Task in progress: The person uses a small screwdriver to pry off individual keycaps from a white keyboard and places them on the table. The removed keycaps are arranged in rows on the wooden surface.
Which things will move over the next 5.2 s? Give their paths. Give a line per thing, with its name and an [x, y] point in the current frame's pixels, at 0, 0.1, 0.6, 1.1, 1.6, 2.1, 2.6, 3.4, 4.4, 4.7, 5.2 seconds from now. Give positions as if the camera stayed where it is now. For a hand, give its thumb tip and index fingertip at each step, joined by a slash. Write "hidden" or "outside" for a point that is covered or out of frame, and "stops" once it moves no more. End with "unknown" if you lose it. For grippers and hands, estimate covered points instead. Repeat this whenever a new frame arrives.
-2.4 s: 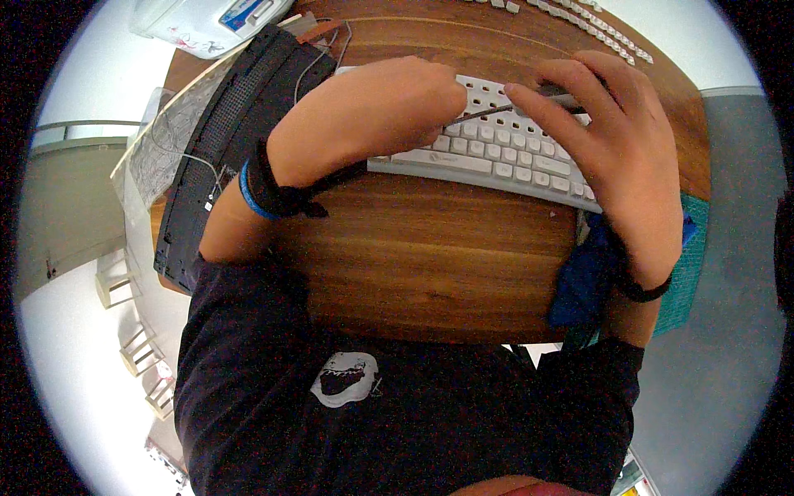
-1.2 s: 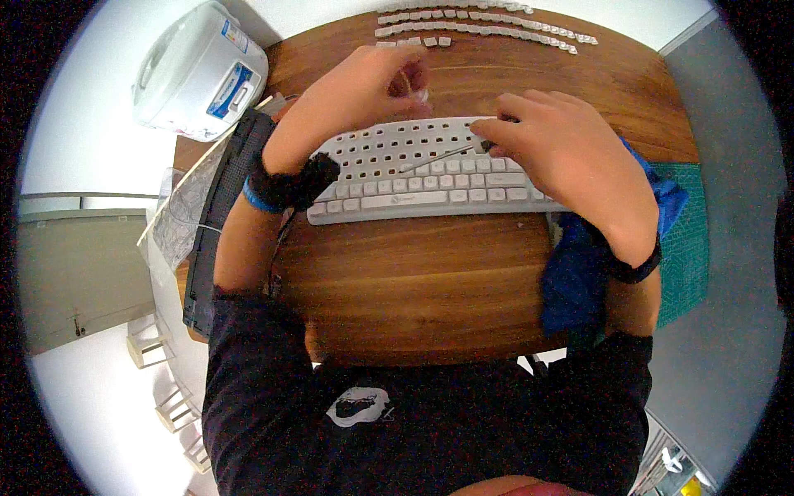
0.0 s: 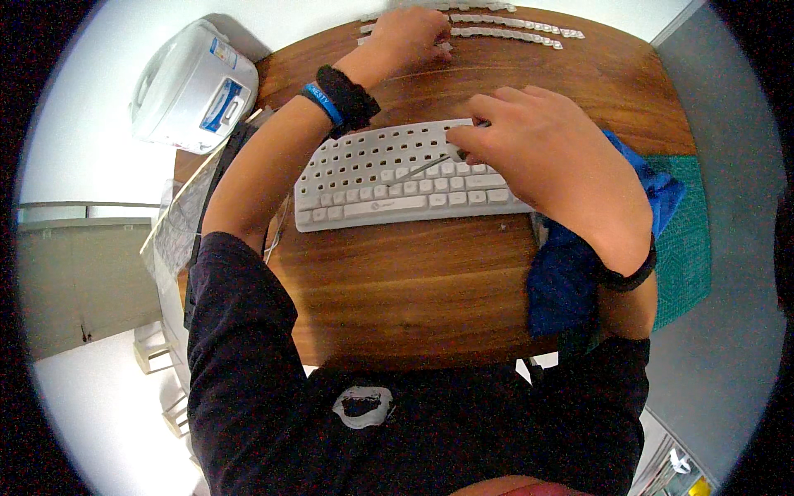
small screwdriver: [454, 154] [455, 156] [454, 132] [432, 123] [438, 129] [460, 139] [473, 138] [469, 143] [467, 139] [464, 139] [451, 134]
white keycap: hidden hidden hidden hidden hidden [387, 175] [402, 110] [457, 45] [450, 47] stops
left hand: [444, 47]/[436, 40] [441, 49]/[433, 41] [385, 179]/[384, 159] [391, 172]/[382, 167] [389, 174]/[386, 160] [388, 178]/[387, 162] [403, 113]/[392, 101] [461, 39]/[452, 28] [396, 166]/[395, 145] [400, 175]/[402, 161] [400, 174]/[399, 162]
right hand: [488, 149]/[471, 139] [492, 149]/[472, 138] [492, 122]/[459, 112] [468, 134]/[410, 122] [479, 142]/[428, 122] [491, 137]/[468, 115] [501, 137]/[494, 123] [502, 141]/[492, 132] [500, 133]/[477, 118] [499, 135]/[472, 117] [498, 130]/[455, 111]

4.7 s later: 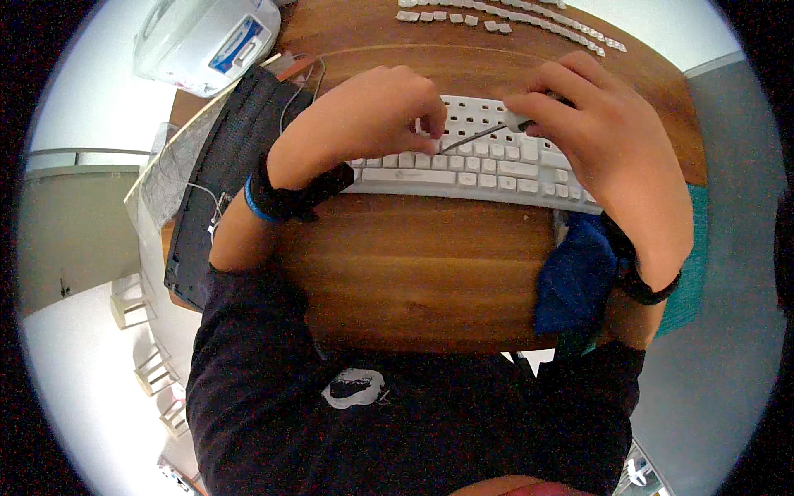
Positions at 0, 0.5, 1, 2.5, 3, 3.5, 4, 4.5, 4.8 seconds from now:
small screwdriver: [512, 122] [505, 113] [507, 117] [534, 129] [531, 133] [527, 136] [537, 127] [521, 116] [511, 116]
white keycap: hidden hidden [438, 143] hidden [512, 30] stops
left hand: [426, 146]/[429, 131] [425, 145]/[426, 132] [428, 142]/[429, 128] [516, 38]/[517, 28] [515, 30]/[520, 16] [503, 31]/[511, 14] [461, 75]/[464, 55] [437, 147]/[440, 133] [449, 143]/[444, 129]
right hand: [548, 126]/[528, 101] [554, 121]/[516, 91] [548, 126]/[515, 99] [559, 135]/[560, 123] [557, 136]/[558, 128] [559, 140]/[555, 132] [571, 134]/[554, 110] [566, 124]/[533, 95] [552, 127]/[526, 99]

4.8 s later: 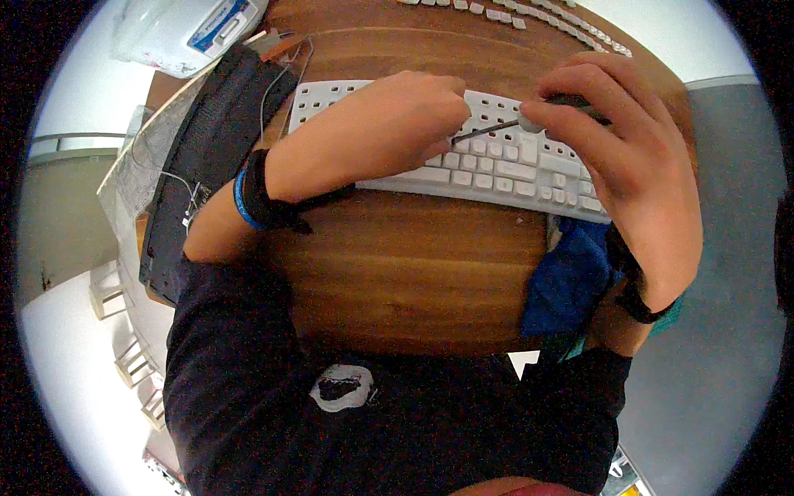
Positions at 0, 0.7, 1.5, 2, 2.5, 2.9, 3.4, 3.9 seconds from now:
small screwdriver: [527, 122] [537, 129] [545, 134] [539, 128] [545, 141] [546, 147] [554, 156] [555, 159]
white keycap: hidden hidden hidden hidden [446, 142] [457, 136] [536, 52] [533, 30]
left hand: [447, 139]/[443, 123] [443, 137]/[441, 121] [441, 141]/[441, 123] [441, 142]/[441, 122] [441, 144]/[444, 121] [443, 134]/[446, 112] [520, 59]/[512, 35] [530, 26]/[532, 7]
right hand: [569, 138]/[547, 105] [579, 139]/[560, 108] [580, 140]/[569, 113] [577, 143]/[563, 111] [572, 152]/[567, 129] [570, 160]/[570, 140] [580, 162]/[579, 152] [580, 167]/[589, 158]

